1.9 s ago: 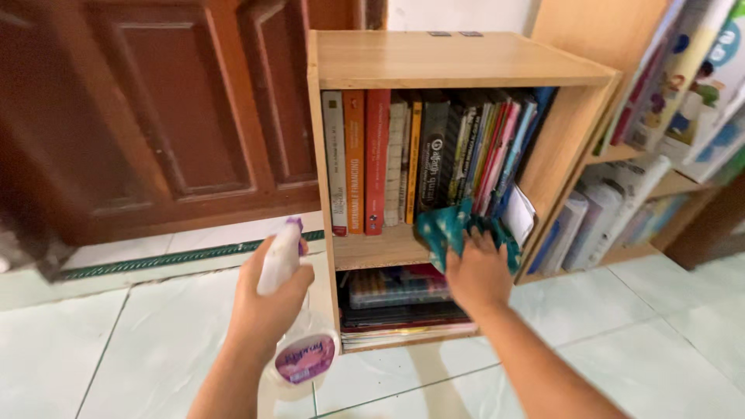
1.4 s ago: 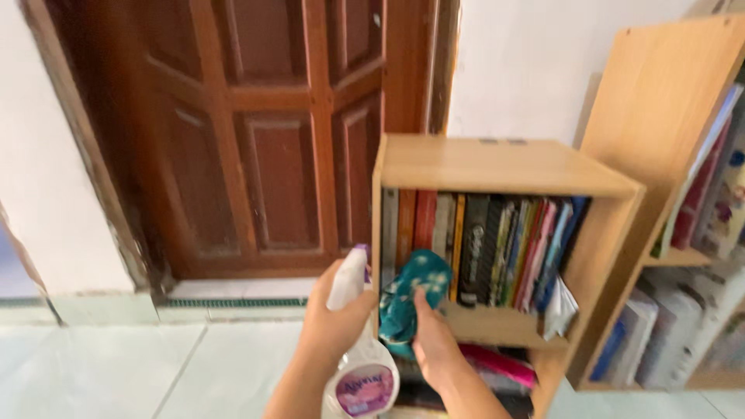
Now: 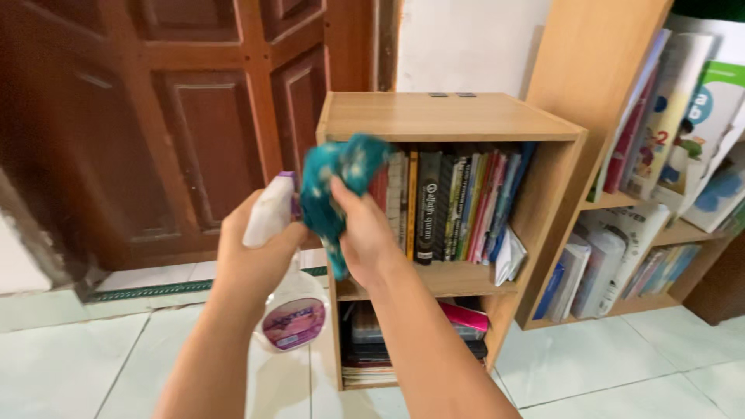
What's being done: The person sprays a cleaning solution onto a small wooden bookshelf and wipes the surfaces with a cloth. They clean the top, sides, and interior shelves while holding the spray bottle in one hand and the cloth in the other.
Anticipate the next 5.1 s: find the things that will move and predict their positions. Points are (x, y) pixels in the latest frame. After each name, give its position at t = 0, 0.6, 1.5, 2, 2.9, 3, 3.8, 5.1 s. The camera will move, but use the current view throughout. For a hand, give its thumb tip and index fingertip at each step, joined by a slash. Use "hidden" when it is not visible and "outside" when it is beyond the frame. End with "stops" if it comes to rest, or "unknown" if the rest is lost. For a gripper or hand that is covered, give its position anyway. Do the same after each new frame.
clear spray bottle with purple label: (285, 274) (305, 260) (333, 232) (372, 236) (447, 251) (452, 234) (444, 237) (431, 345)
teal patterned cloth: (338, 186) (350, 171) (390, 153) (409, 141) (614, 161) (601, 184) (557, 171) (504, 289)
left hand: (305, 229)/(302, 202) (317, 218)/(315, 186) (357, 177)/(349, 152) (394, 169)/(382, 143) (471, 217)/(460, 192) (464, 219)/(454, 193) (458, 223)/(451, 199) (456, 328)/(457, 287)
right hand: (338, 185)/(319, 184) (336, 179)/(320, 173) (443, 153)/(420, 130) (443, 144)/(417, 124) (579, 192)/(563, 159) (565, 217)/(548, 184) (563, 211)/(553, 183) (518, 338)/(505, 305)

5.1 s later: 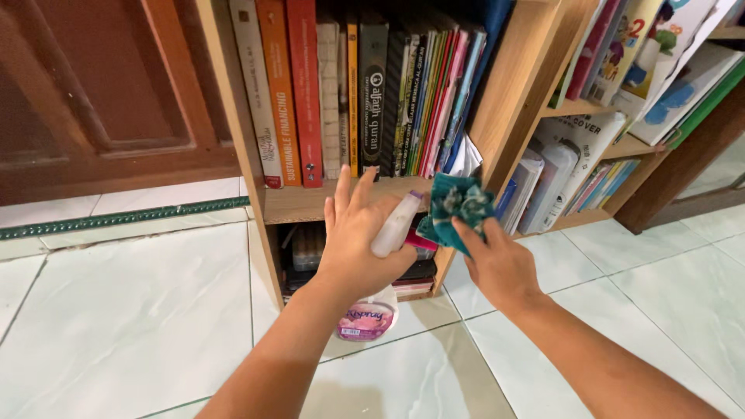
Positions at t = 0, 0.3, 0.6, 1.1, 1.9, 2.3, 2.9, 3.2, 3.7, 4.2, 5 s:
clear spray bottle with purple label: (377, 277) (377, 285) (361, 289) (302, 281) (239, 290) (290, 289) (559, 239) (744, 122) outside outside (536, 21)
teal patterned cloth: (459, 209) (446, 224) (439, 242) (393, 249) (292, 252) (387, 249) (608, 202) (727, 102) outside outside outside
small wooden bookshelf: (367, 134) (367, 134) (367, 134) (367, 134) (367, 134) (367, 134) (367, 134) (367, 134) (367, 134) (367, 134) (346, 103)
left hand: (407, 256)/(408, 207) (401, 263)/(400, 217) (382, 267)/(383, 224) (318, 255)/(314, 222) (252, 255)/(248, 221) (311, 252)/(308, 216) (613, 199)/(617, 176) outside outside outside outside
right hand: (471, 260)/(459, 226) (465, 246)/(447, 227) (449, 277)/(435, 253) (396, 255)/(391, 243) (296, 230)/(285, 233) (411, 235)/(405, 220) (616, 189)/(596, 176) outside/(713, 69) outside outside outside

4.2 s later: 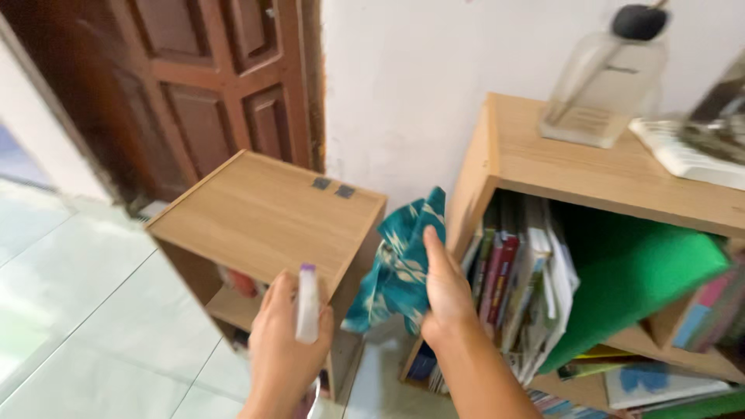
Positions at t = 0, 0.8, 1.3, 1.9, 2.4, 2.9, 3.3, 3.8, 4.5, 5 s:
clear spray bottle with purple label: (306, 338) (275, 315) (184, 375) (194, 411) outside outside outside outside outside outside
teal patterned cloth: (399, 265) (349, 207) (306, 256) (264, 299) (263, 318) (274, 316) (251, 319) (256, 320) (319, 276) (234, 287)
small wooden bookshelf: (270, 268) (270, 262) (254, 298) (259, 322) stops
left hand: (324, 306)/(305, 284) (301, 287)/(260, 269) (206, 315)/(181, 312) (201, 359)/(197, 352) (205, 383)/(198, 357) (201, 372)/(194, 349) (202, 369)/(190, 345) (207, 383)/(203, 360) (209, 384)/(205, 363) (171, 383)/(165, 363)
right hand: (429, 232)/(407, 234) (349, 200)/(350, 198) (289, 246)/(326, 227) (246, 308)/(285, 281) (246, 341)/(246, 310) (241, 343)/(240, 314) (226, 350)/(223, 324) (214, 354)/(224, 317) (281, 288)/(311, 251) (200, 321)/(195, 293)

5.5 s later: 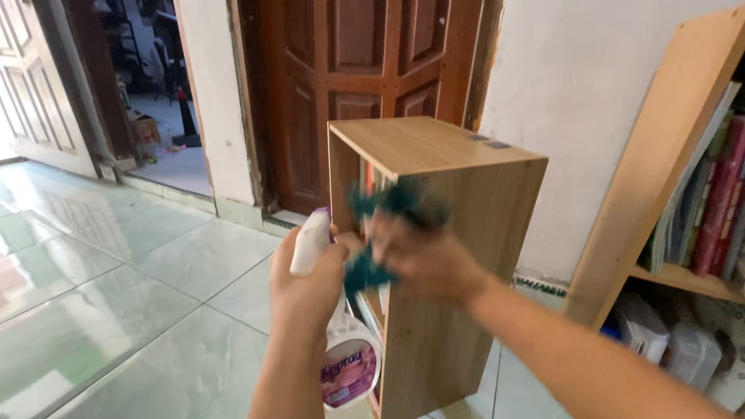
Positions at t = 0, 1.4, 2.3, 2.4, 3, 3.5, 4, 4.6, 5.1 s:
clear spray bottle with purple label: (338, 320) (387, 338) (380, 350) (380, 356) (354, 355) (345, 355) (345, 357) (349, 358) (351, 370)
teal patterned cloth: (390, 227) (515, 213) (491, 231) (519, 219) (473, 204) (452, 206) (479, 212) (447, 251) (487, 248)
left hand: (343, 249)/(329, 231) (405, 277)/(395, 252) (400, 291)/(396, 279) (401, 296)/(392, 269) (377, 293)/(366, 278) (369, 293)/(343, 268) (369, 300)/(347, 275) (368, 306)/(347, 277) (373, 319)/(350, 289)
right hand: (394, 271)/(374, 247) (478, 212)/(515, 203) (492, 245)/(506, 217) (501, 222)/(513, 202) (431, 230)/(478, 195) (430, 254)/(431, 200) (434, 235)/(499, 208) (408, 280)/(466, 251) (450, 264)/(499, 257)

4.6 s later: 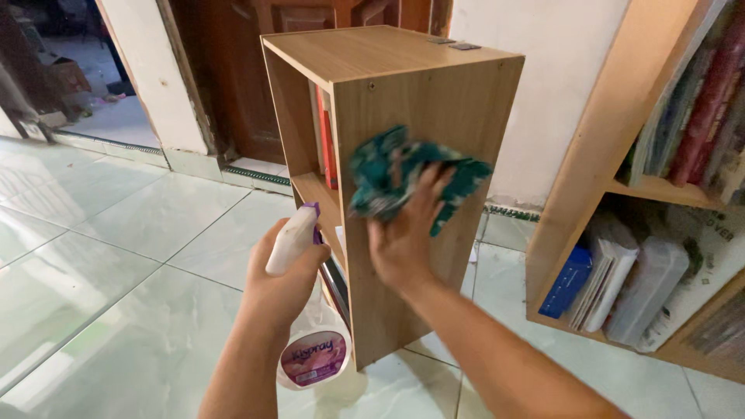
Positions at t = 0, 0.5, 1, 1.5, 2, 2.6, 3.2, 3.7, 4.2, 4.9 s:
clear spray bottle with purple label: (310, 305) (314, 316) (339, 302) (338, 305) (317, 305) (310, 339) (312, 354) (321, 343) (334, 349) (324, 362)
teal patterned cloth: (413, 177) (460, 170) (482, 160) (468, 231) (398, 266) (370, 295) (374, 297) (417, 284) (446, 281) (411, 306)
left hand: (324, 247)/(300, 218) (333, 260)/(307, 231) (351, 248)/(324, 227) (349, 252)/(318, 230) (324, 248)/(306, 217) (323, 282)/(301, 253) (333, 304)/(325, 280) (340, 303)/(325, 274) (344, 311)/(328, 277) (344, 329)/(330, 296)
right hand: (372, 215)/(435, 175) (420, 192)/(473, 180) (454, 168)/(469, 158) (439, 234)/(445, 229) (385, 299)/(375, 244) (330, 327)/(357, 277) (359, 291)/(372, 273) (405, 275)/(410, 267) (438, 266)/(437, 269) (404, 291)/(405, 303)

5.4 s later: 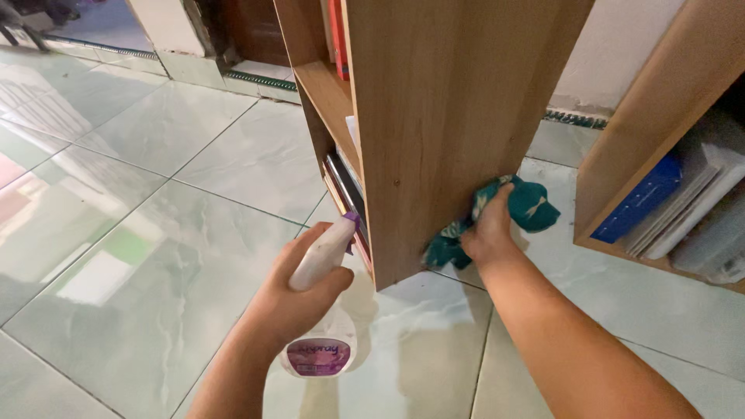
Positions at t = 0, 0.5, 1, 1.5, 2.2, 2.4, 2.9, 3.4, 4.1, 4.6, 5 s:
clear spray bottle with purple label: (320, 305) (337, 309) (360, 302) (355, 264) (341, 193) (337, 181) (290, 131) (291, 137) (330, 143) (305, 119) (510, 126)
teal patterned cloth: (503, 215) (435, 252) (428, 268) (421, 209) (483, 57) outside outside outside outside outside outside
small wooden bookshelf: (425, 111) (425, 111) (425, 111) (425, 111) (425, 111) (425, 111) (425, 111) (425, 111) (425, 111) outside outside
left hand: (345, 271)/(332, 225) (361, 275)/(342, 235) (378, 268)/(355, 227) (373, 228)/(360, 181) (358, 114)/(319, 58) (354, 103)/(321, 23) (293, 2)/outside outside (345, 63)/(298, 8) (322, 49)/(319, 2) (559, 50)/outside
right hand: (508, 183)/(471, 177) (461, 215)/(420, 210) (423, 244)/(386, 229) (386, 238)/(422, 204) (429, 91)/(445, 47) outside outside outside outside outside outside

